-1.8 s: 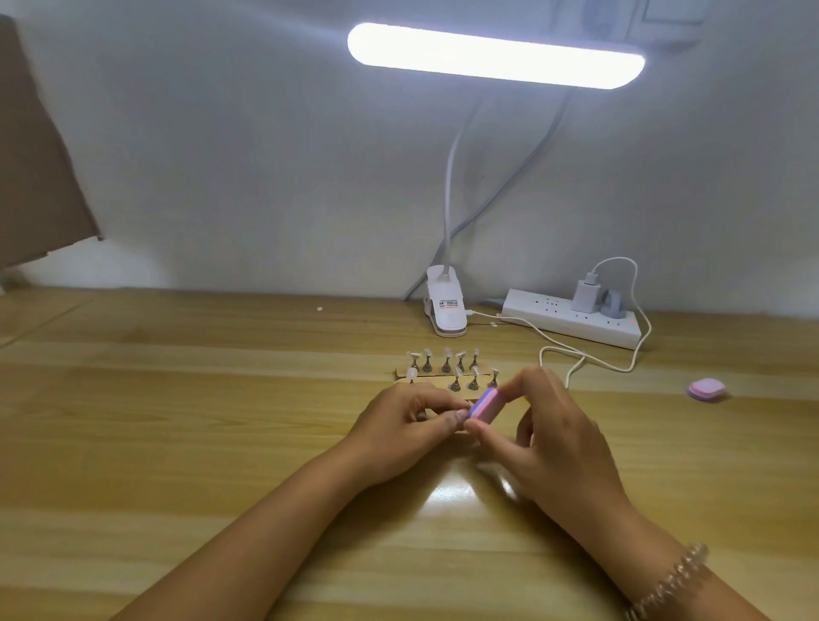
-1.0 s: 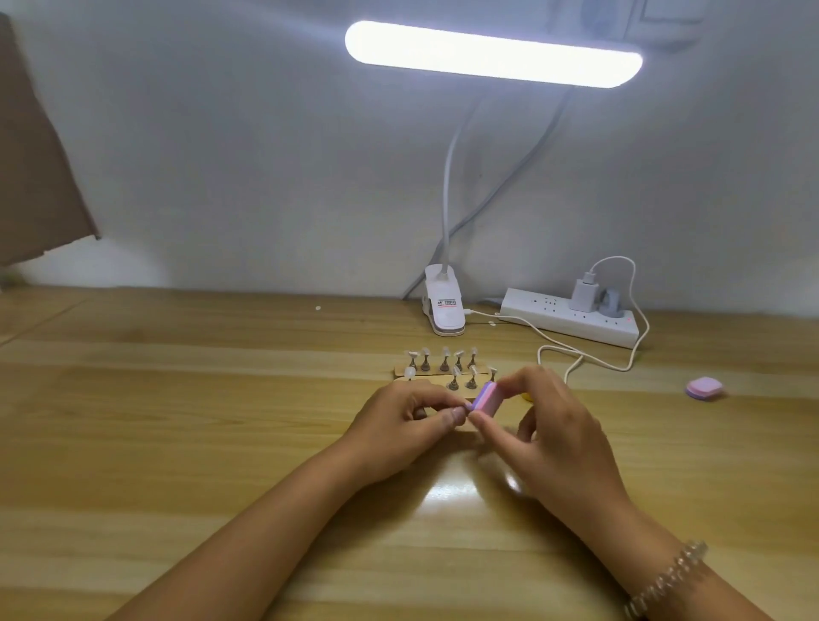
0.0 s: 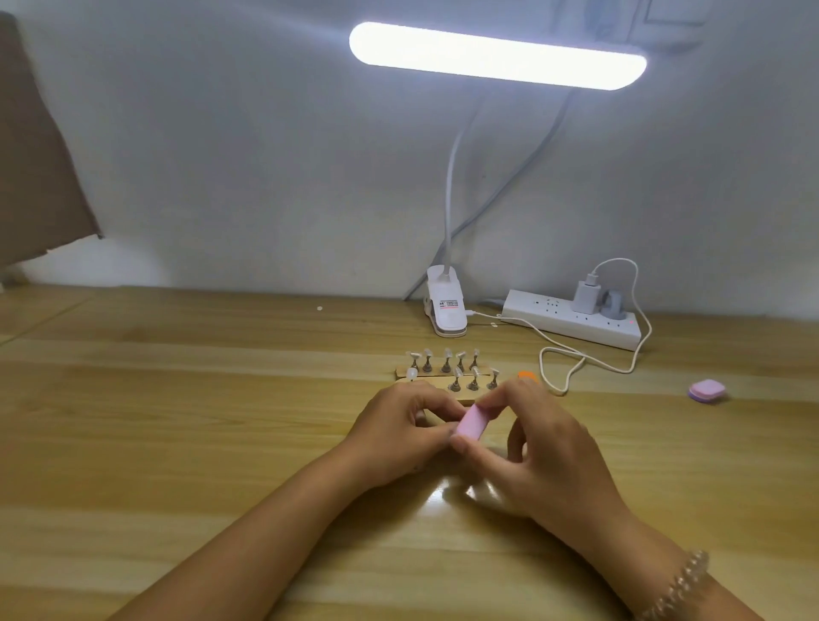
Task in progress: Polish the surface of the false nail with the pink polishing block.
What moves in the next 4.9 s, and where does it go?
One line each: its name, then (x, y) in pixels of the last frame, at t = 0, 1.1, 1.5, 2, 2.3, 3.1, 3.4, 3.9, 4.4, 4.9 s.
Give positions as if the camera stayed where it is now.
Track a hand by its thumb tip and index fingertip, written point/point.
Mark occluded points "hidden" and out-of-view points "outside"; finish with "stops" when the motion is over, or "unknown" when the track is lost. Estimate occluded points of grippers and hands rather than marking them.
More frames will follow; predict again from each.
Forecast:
pink polishing block: (471, 424) (495, 406) (479, 417) (476, 424) (506, 394) (501, 400) (472, 420) (469, 427) (472, 427) (507, 394)
right hand: (456, 441)/(482, 416) (477, 416)/(507, 405) (467, 430)/(494, 414) (461, 436)/(490, 420) (486, 407)/(512, 393) (484, 409)/(507, 399) (460, 436)/(482, 414) (455, 443)/(483, 423) (456, 444)/(486, 424) (488, 402)/(514, 399)

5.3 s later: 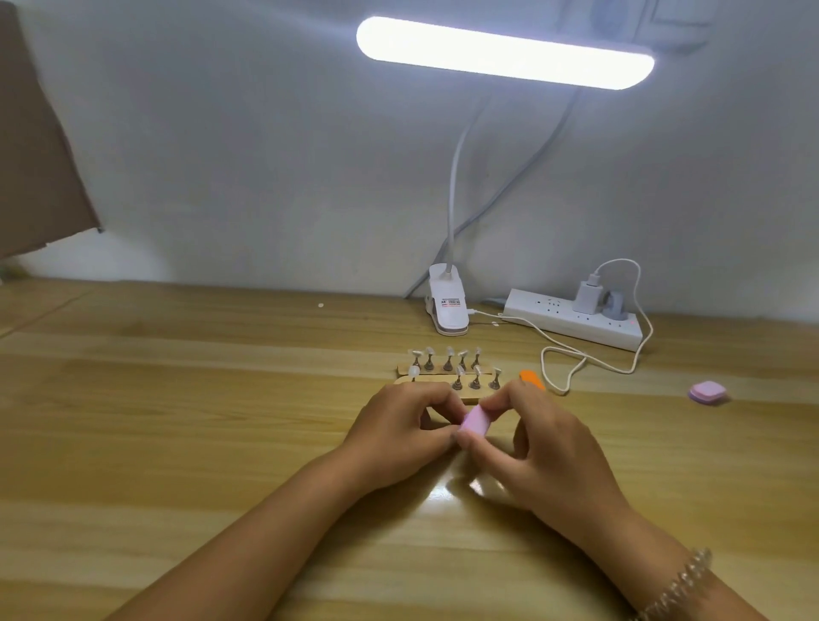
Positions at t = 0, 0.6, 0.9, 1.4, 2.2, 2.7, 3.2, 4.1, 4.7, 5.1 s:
pink polishing block: (475, 421) (476, 419) (494, 410) (500, 411) (486, 413) (487, 417) (487, 420) (481, 422) (475, 423) (480, 414)
left hand: (468, 433)/(470, 428) (464, 432)/(474, 425) (468, 433)/(473, 428) (469, 430)/(474, 426) (468, 429)/(476, 423) (466, 423)/(473, 422) (461, 420)/(471, 417) (460, 425)/(469, 420) (455, 420)/(474, 419) (457, 419)/(473, 416)
right hand: (461, 437)/(489, 422) (460, 442)/(487, 415) (471, 428)/(506, 413) (478, 422)/(517, 409) (467, 430)/(499, 411) (482, 422)/(476, 398) (476, 435)/(475, 407) (466, 444)/(492, 417) (469, 450)/(477, 416) (468, 439)/(488, 419)

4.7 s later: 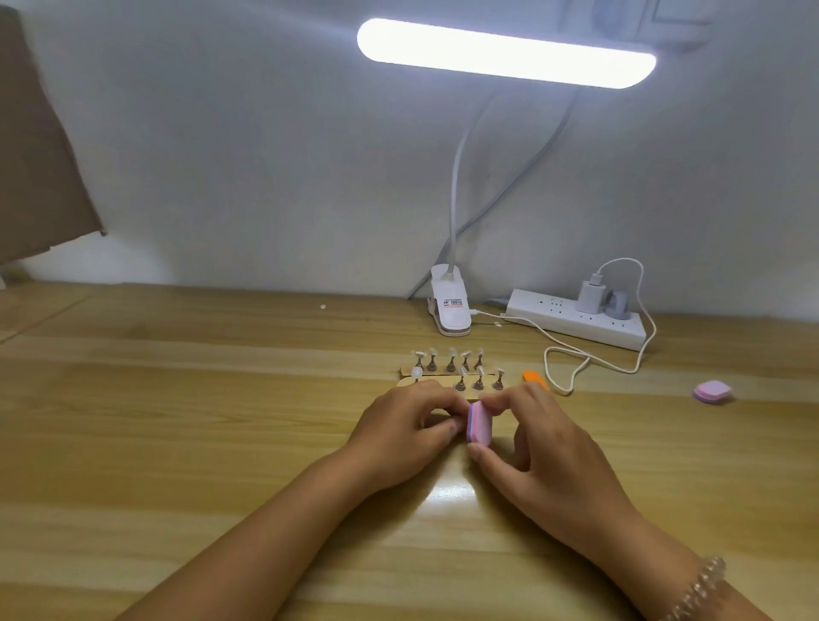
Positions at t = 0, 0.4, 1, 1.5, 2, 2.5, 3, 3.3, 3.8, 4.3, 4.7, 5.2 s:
pink polishing block: (479, 424) (484, 415) (475, 421) (486, 412) (500, 402) (479, 424) (480, 427) (481, 427) (495, 414) (473, 424) (489, 413) (481, 423)
left hand: (458, 421)/(477, 419) (460, 420)/(476, 417) (461, 426)/(482, 424) (463, 422)/(486, 422) (467, 417)/(483, 423) (476, 436)/(476, 432) (471, 435)/(473, 432) (466, 434)/(472, 431) (468, 428)/(473, 426) (460, 428)/(476, 422) (466, 423)/(478, 420) (465, 430)/(471, 427)
right hand: (473, 452)/(480, 417) (471, 440)/(492, 420) (466, 450)/(476, 412) (474, 447)/(485, 410) (481, 422)/(504, 401) (463, 445)/(493, 424) (464, 451)/(493, 426) (466, 451)/(495, 427) (474, 434)/(506, 419) (467, 453)/(479, 419) (474, 434)/(497, 410) (465, 442)/(496, 420)

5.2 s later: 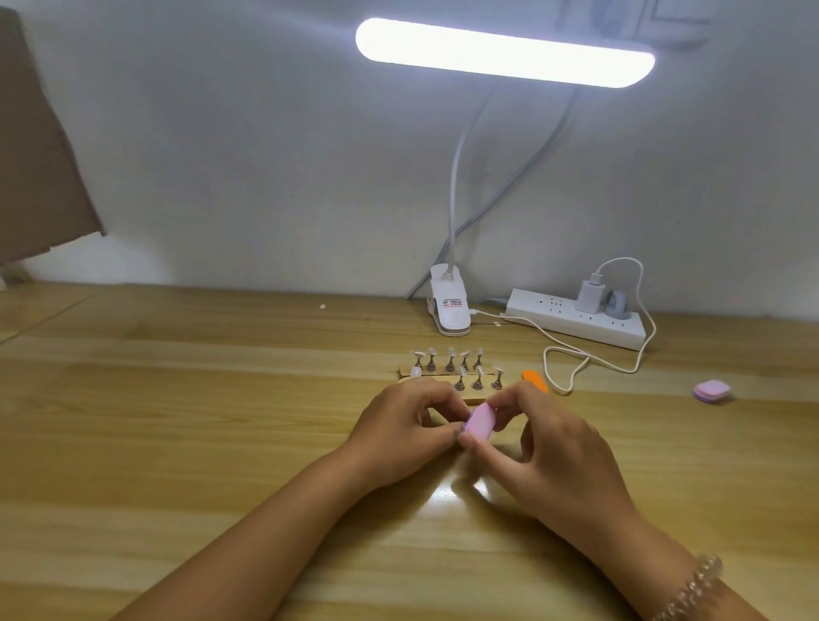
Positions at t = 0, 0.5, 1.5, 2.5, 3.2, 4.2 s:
pink polishing block: (480, 423) (488, 415) (481, 421) (488, 414) (507, 399) (480, 420)
right hand: (464, 442)/(495, 420) (470, 433)/(499, 419) (468, 435)/(493, 424) (470, 429)/(499, 414) (490, 412)/(518, 403) (466, 439)/(488, 417)

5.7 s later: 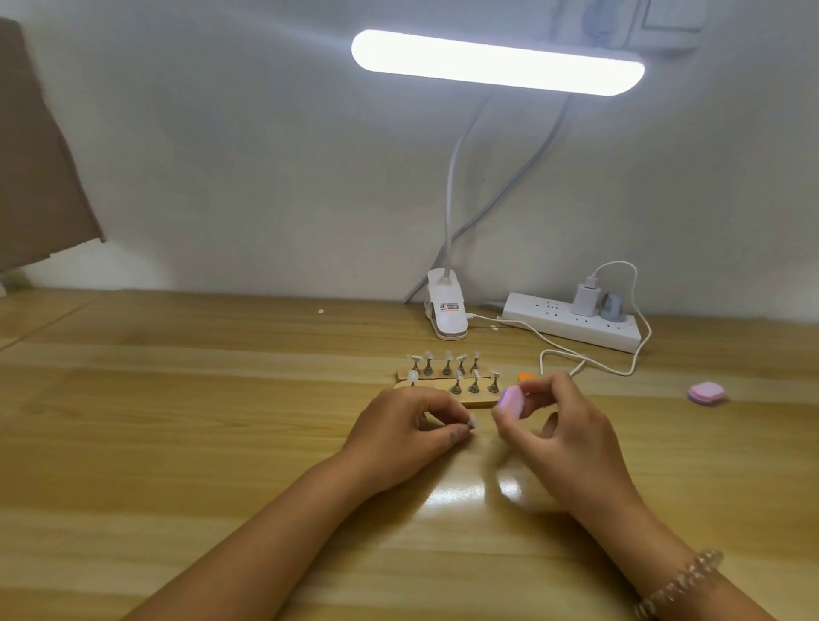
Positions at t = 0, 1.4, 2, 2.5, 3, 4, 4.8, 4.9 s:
pink polishing block: (511, 402) (468, 428) (471, 431) (473, 436) (486, 417) (479, 422) (473, 433) (490, 419)
right hand: (497, 411)/(516, 397) (458, 452)/(477, 426) (456, 446)/(487, 427) (457, 451)/(495, 435) (469, 431)/(497, 419) (464, 438)/(486, 422) (462, 451)/(486, 431) (473, 434)/(498, 420)

